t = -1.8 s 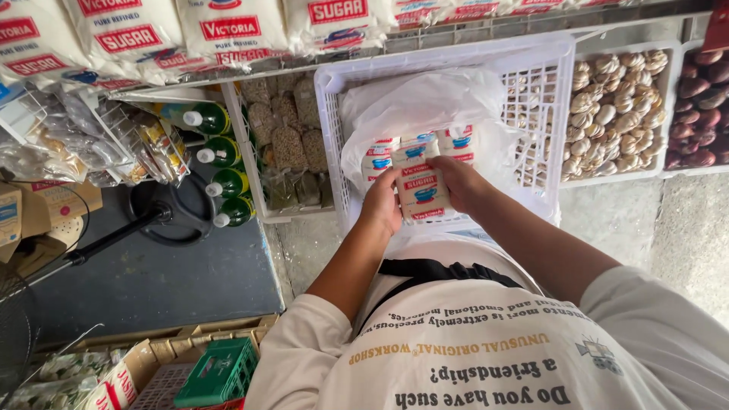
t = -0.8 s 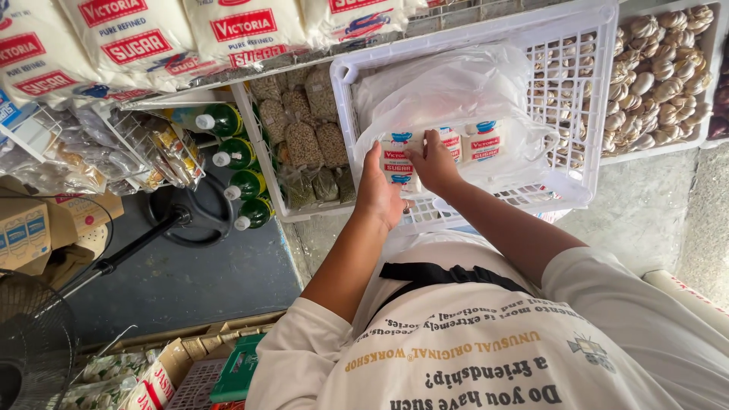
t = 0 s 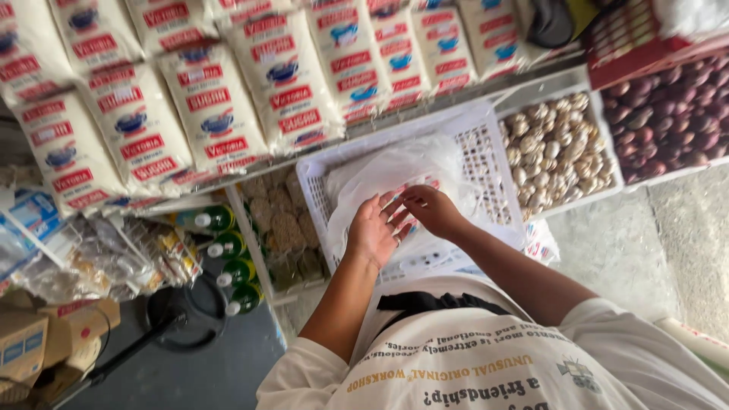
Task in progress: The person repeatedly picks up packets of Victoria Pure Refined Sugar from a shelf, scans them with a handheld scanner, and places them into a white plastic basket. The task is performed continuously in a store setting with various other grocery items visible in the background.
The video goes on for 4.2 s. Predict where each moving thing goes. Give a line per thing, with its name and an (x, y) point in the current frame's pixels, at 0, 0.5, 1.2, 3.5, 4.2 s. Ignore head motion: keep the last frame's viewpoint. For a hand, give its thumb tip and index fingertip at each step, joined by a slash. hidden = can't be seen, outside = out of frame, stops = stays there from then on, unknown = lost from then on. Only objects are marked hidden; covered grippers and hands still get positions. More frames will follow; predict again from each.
small Victoria sugar packet: (364, 217) (358, 200) stops
small Victoria sugar packet: (347, 63) (347, 63) (337, 51) (475, 93) (475, 84)
gray and yellow cloth: (558, 20) (558, 20) (558, 20) outside (451, 108)
left hand: (375, 196)/(393, 192) (350, 127)/(362, 105) (331, 118)/(347, 105) (430, 97)/(451, 93) (396, 99)/(452, 95)
right hand: (406, 204)/(403, 197) (420, 123)/(411, 119) (354, 38)/(353, 35) outside (460, 143)/(456, 110)

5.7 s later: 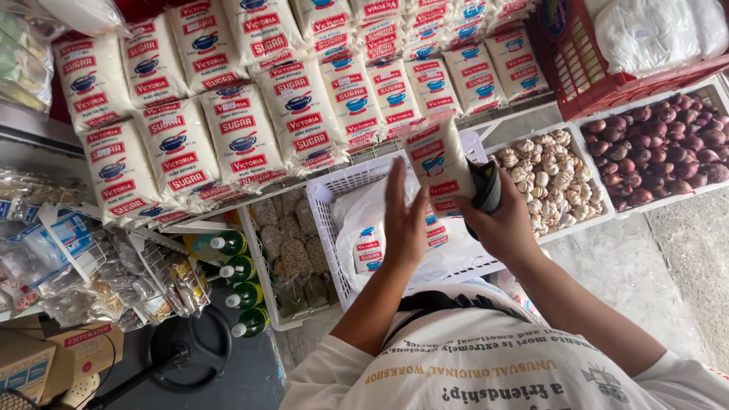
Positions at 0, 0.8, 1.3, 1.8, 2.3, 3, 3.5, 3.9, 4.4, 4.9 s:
small Victoria sugar packet: (439, 163) (415, 192) (406, 182) (421, 200) (415, 176) (417, 191) (412, 235) (426, 264) (407, 241) (404, 244)
gray and yellow cloth: (484, 188) (399, 178) (455, 201) (535, 56) (517, 28) (528, 41) stops
left hand: (424, 191)/(392, 159) (387, 187)/(417, 174) (375, 179)/(417, 164) (394, 201)/(426, 185) (393, 175)/(419, 165) (407, 185)/(399, 172) (390, 239)/(392, 227) (407, 252)/(416, 255) (387, 230)/(393, 231) (385, 226)/(382, 231)
right hand: (457, 202)/(470, 175) (409, 209)/(397, 177) (452, 195)/(443, 187) (517, 62)/(537, 27) (495, 45)/outside (433, 204)/(425, 178) (431, 247)/(424, 231) (435, 257)/(430, 254) (419, 244)/(417, 226) (417, 245)/(419, 226)

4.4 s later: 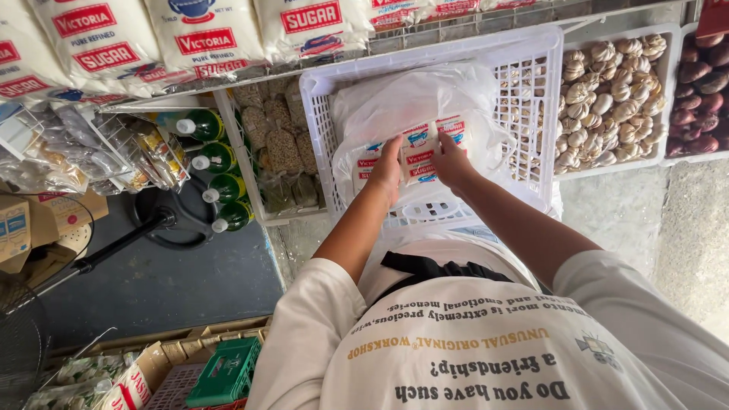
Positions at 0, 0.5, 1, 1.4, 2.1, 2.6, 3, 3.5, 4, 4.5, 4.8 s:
small Victoria sugar packet: (418, 154) (414, 156) (411, 157) hidden hidden hidden hidden hidden hidden (417, 138) hidden
small Victoria sugar packet: outside outside outside outside outside outside outside outside outside (546, 51) (468, 100)
gray and yellow cloth: outside outside outside outside outside outside outside outside outside (597, 29) (534, 47)
left hand: (398, 139)/(404, 138) (397, 134)/(391, 136) (398, 141)/(401, 136) (447, 103)/(468, 108) outside outside outside outside outside (523, 84)/(517, 85) (425, 97)/(448, 103)
right hand: (431, 159)/(433, 135) (429, 160)/(436, 136) (431, 159)/(430, 143) (501, 102)/(493, 91) outside outside outside outside (601, 16)/outside (576, 64)/(570, 30) (514, 93)/(517, 48)

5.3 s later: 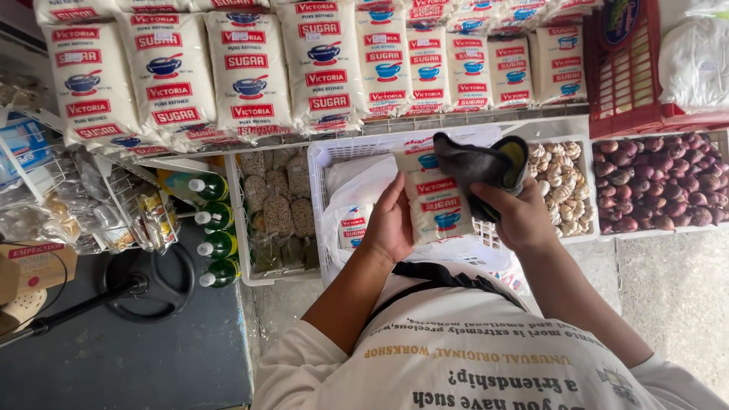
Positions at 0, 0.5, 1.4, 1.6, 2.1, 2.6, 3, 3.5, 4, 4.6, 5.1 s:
small Victoria sugar packet: (436, 194) (443, 202) (427, 177) (418, 168) (441, 178) (436, 190) (428, 172) (438, 174) (442, 150) (440, 145) (445, 157)
gray and yellow cloth: (481, 167) (460, 156) (417, 206) (432, 193) (498, 178) (474, 145) (413, 206) (446, 232) (565, 83) (574, 27) (588, 40)
left hand: (403, 175)/(434, 168) (399, 171)/(442, 166) (353, 161)/(423, 158) (358, 161)/(414, 160) (403, 176)/(428, 163) (378, 162)/(426, 154) (368, 161)/(422, 171) (379, 154)/(432, 149) (385, 141)/(415, 130) (391, 148)/(414, 138) (412, 147)/(434, 138)
right hand: (479, 190)/(479, 170) (479, 175)/(472, 144) (442, 239)/(433, 227) (445, 221)/(452, 203) (477, 187)/(478, 171) (480, 171)/(475, 136) (425, 245)/(408, 218) (449, 262)/(440, 247) (550, 114)/(553, 99) (536, 77)/(559, 41) (443, 191)/(446, 149)

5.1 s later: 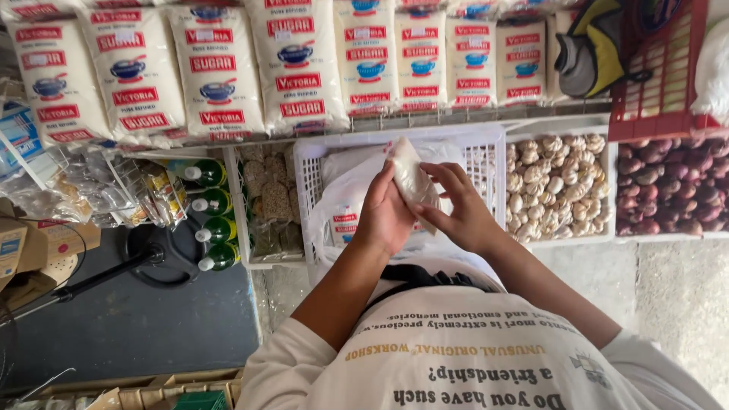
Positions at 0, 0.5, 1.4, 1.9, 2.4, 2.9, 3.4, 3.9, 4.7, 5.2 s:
small Victoria sugar packet: (413, 184) (417, 215) (417, 211) (414, 198) (426, 194) stops
small Victoria sugar packet: (558, 63) (558, 63) (558, 63) (558, 63) (558, 63) (558, 63) (558, 63) (563, 23) (515, 113) (436, 157)
gray and yellow cloth: (592, 51) (592, 51) (592, 51) (592, 51) (592, 51) (592, 51) outside outside (611, 108) (517, 142)
left hand: (386, 163)/(416, 149) (381, 211)/(385, 193) (413, 214)/(404, 193) (401, 190)/(397, 188) (368, 160)/(363, 142) (390, 125)/(408, 125) (519, 46)/(519, 56) (531, 30)/(526, 47) (472, 98)/(470, 93) (397, 129)/(417, 114)
right hand: (420, 210)/(426, 164) (435, 210)/(422, 196) (419, 197)/(416, 192) (422, 195)/(439, 176) (429, 182)/(421, 174) (511, 85)/(545, 36) (553, 24)/outside (562, 17)/outside (520, 108)/(519, 84) (452, 152)/(466, 102)

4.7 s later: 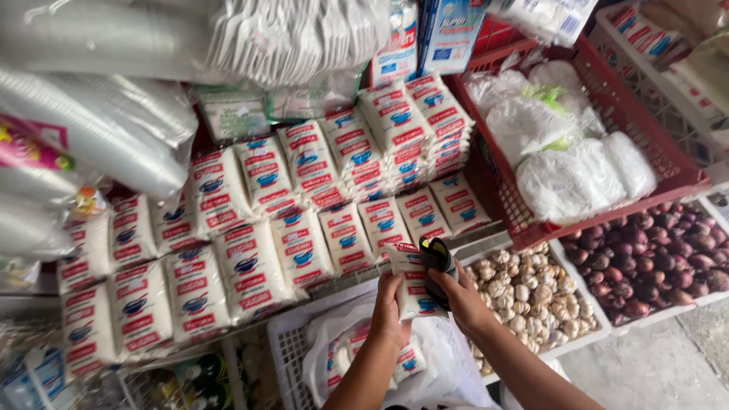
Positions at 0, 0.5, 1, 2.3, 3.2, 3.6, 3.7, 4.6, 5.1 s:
small Victoria sugar packet: (415, 281) (378, 328) (370, 348) (356, 329) (356, 343) (334, 343) (333, 339) (352, 332) (382, 344)
gray and yellow cloth: (439, 268) (364, 314) (298, 341) (357, 345) (277, 375) outside (331, 406) (439, 205) (438, 222)
left hand: (402, 275)/(403, 271) (355, 317)/(370, 300) (334, 333)/(361, 313) (347, 341)/(320, 318) (334, 343)/(355, 328) (307, 338)/(353, 308) (308, 336)/(348, 308) (333, 339)/(352, 317) (369, 350)/(370, 327)
right hand: (434, 270)/(432, 253) (391, 322)/(387, 284) (362, 346)/(329, 310) (384, 360)/(388, 333) (343, 393)/(318, 371) outside (375, 396)/(364, 385) (430, 234)/(429, 211) (392, 355)/(395, 340)

